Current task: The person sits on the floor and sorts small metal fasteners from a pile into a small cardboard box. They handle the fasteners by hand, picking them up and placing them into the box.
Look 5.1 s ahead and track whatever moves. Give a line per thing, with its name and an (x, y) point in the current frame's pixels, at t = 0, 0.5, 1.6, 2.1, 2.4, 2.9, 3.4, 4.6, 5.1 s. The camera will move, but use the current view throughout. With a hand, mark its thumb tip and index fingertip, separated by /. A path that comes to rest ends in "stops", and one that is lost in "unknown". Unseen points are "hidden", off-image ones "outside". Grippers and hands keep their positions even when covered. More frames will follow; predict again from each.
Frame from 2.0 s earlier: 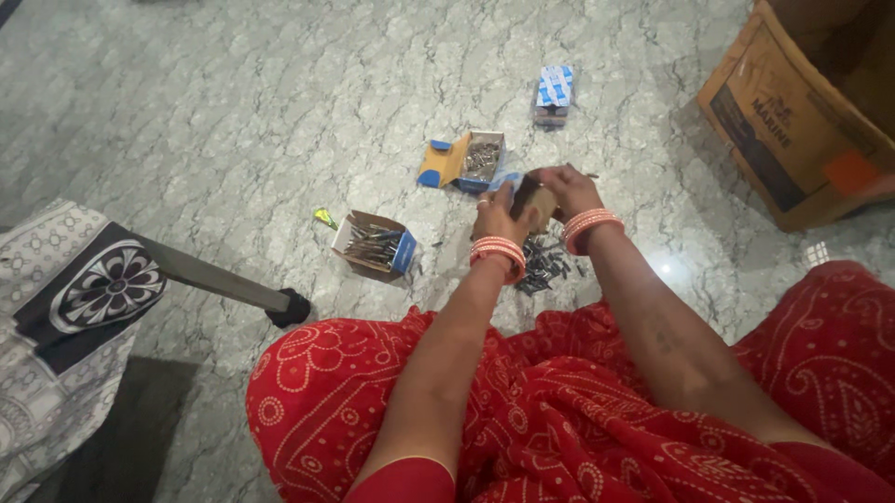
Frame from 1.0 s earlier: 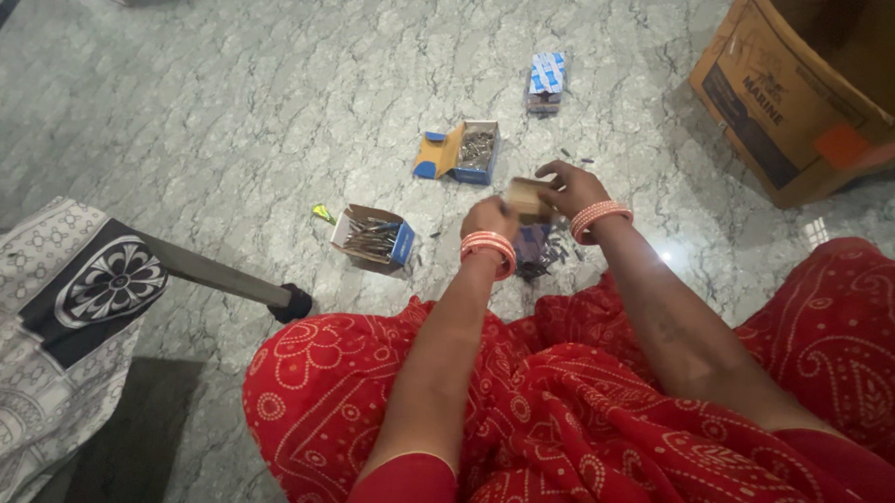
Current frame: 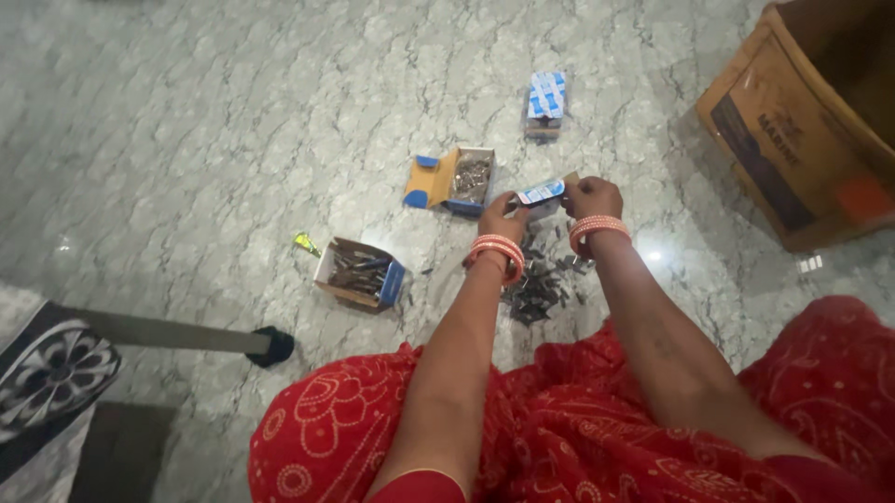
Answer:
blue and white patterned small box: (541, 198) (549, 189) (541, 204) (547, 235) stops
left hand: (525, 210)/(512, 195) (531, 195)/(521, 179) (516, 209)/(503, 189) (483, 212)/(476, 204) (468, 195)/(461, 187) (434, 190)/(425, 181) (430, 189)/(416, 172) (453, 191)/(454, 188) (483, 214)/(489, 211)
right hand: (566, 184)/(568, 193) (572, 178)/(574, 187) (569, 187)/(577, 179) (530, 186)/(533, 176) (489, 189)/(487, 176) (467, 197)/(461, 182) (463, 208)/(460, 193) (487, 174)/(489, 171) (483, 153)/(488, 149)

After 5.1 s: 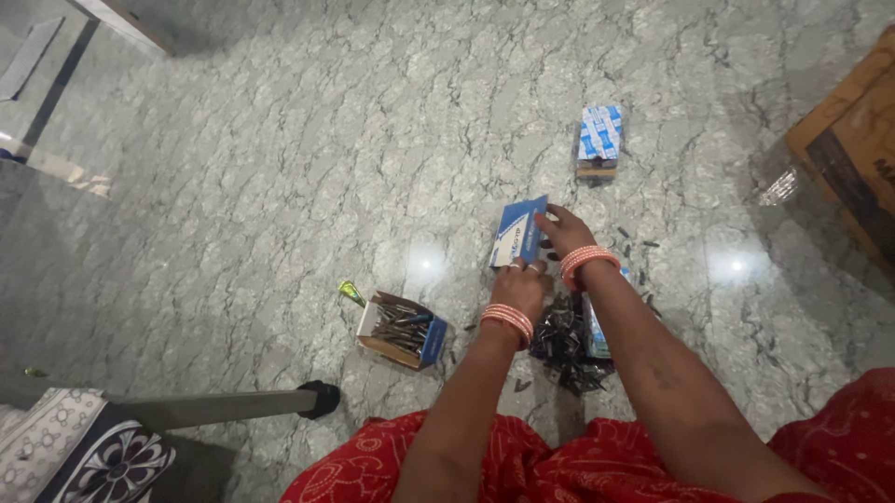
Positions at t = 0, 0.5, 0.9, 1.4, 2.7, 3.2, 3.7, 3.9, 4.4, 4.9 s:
left hand: (539, 291)/(546, 285) (533, 268)/(520, 248) (525, 260)/(497, 234) (521, 262)/(504, 237) (526, 263)/(497, 227) stops
right hand: (538, 219)/(544, 209) (548, 232)/(547, 219) (536, 250)/(537, 237) (535, 256)/(542, 233) (541, 256)/(541, 227) (542, 256)/(542, 225) (533, 263)/(539, 229) (530, 265)/(538, 229) (540, 255)/(536, 221) (540, 252)/(535, 218)

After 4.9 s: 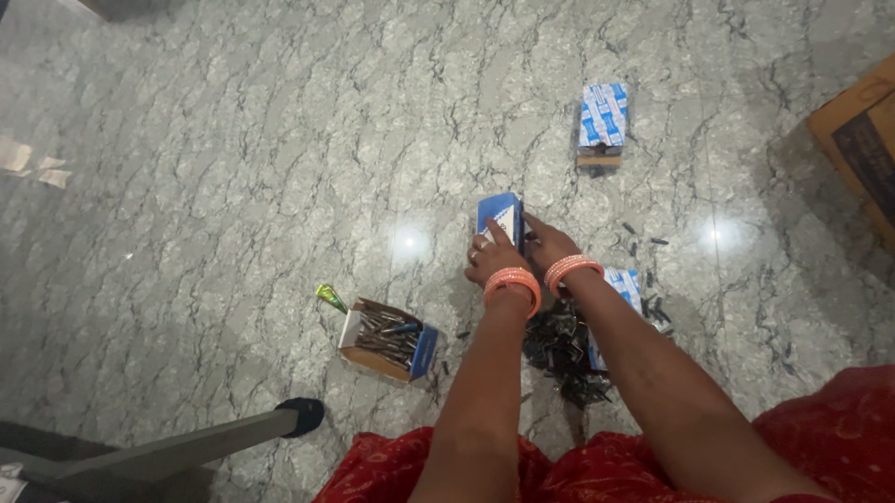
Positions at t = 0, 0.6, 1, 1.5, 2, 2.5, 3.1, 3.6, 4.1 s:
blue and white flip-lid box of silver fasteners: (499, 225) (500, 228) (500, 231) (495, 232) (497, 240) (497, 240) (456, 254) (444, 258) (445, 262)
left hand: (521, 255)/(485, 221) (539, 274)/(502, 226) (536, 280)/(507, 233) (518, 268)/(494, 236) (494, 264)/(482, 254) (500, 264)/(483, 257) (474, 283)/(463, 279) (448, 296)/(425, 282) (435, 325)/(425, 312)
right hand: (530, 243)/(525, 207) (526, 245)/(517, 206) (525, 248)/(518, 207) (520, 242)/(517, 208) (515, 248)/(526, 235) (516, 250)/(522, 234) (485, 272)/(478, 247) (469, 281)/(462, 245) (469, 306)/(457, 261)

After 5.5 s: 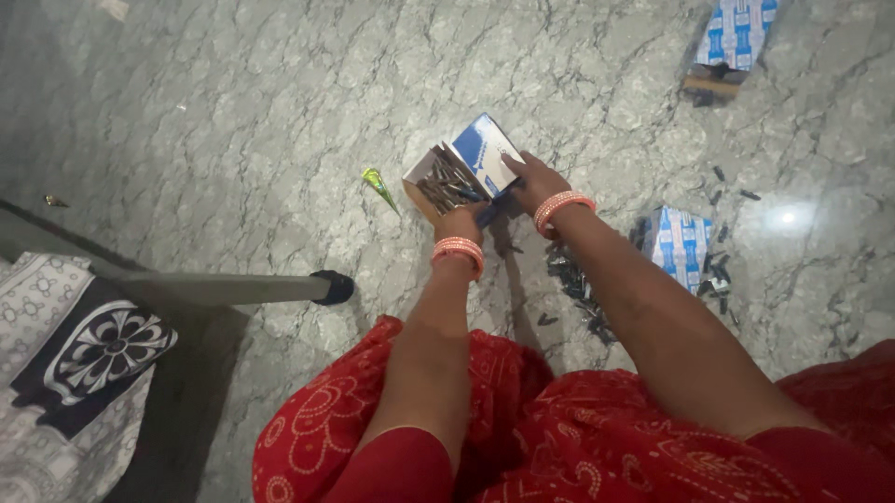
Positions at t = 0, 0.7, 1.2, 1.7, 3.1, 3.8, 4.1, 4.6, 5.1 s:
blue and white patterned small box: (678, 247) (678, 247) (678, 247) (678, 247) (678, 247) (678, 247) (678, 247) (678, 247) (780, 370)
pile of small dark fasteners: (580, 286) (580, 286) (592, 240) (619, 272) (669, 236) stops
left hand: (471, 220)/(486, 202) (476, 268)/(445, 257) (541, 272)/(519, 239) (615, 278)/(597, 240) (646, 277)/(636, 259) (553, 235)/(524, 236) (608, 204)/(585, 204) (573, 230)/(577, 244) (622, 280)/(623, 296)
right hand: (514, 190)/(505, 154) (526, 229)/(518, 216) (538, 272)/(520, 238) (608, 257)/(600, 233) (589, 296)/(599, 272) (545, 284)/(552, 278) (583, 223)/(583, 215) (627, 293)/(629, 299) (713, 319)/(768, 285)

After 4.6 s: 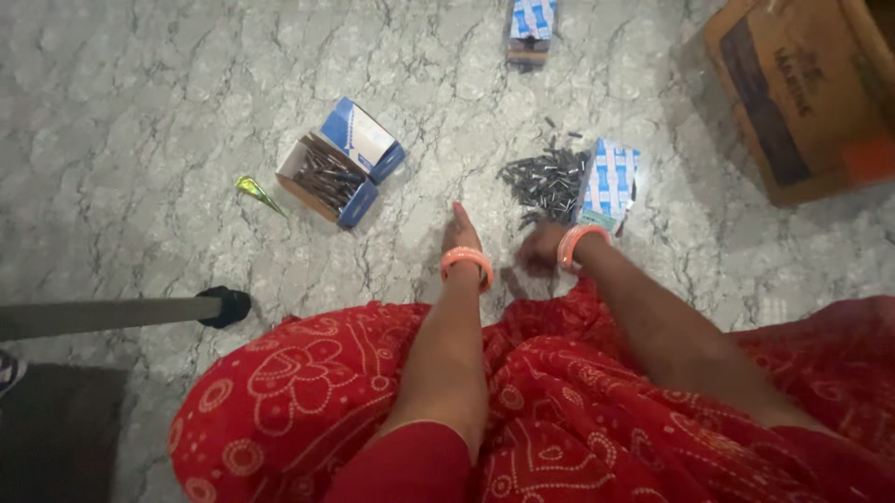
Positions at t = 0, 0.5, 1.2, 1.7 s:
blue and white patterned small box: (610, 184) (621, 210) (654, 209) (488, 249)
left hand: (460, 205)/(467, 221) (513, 239)/(518, 256) (480, 273)/(478, 275) (501, 279)/(469, 236)
right hand: (520, 253)/(524, 258) (592, 253)/(623, 213) (653, 248)/(666, 222) (518, 255)/(498, 239)

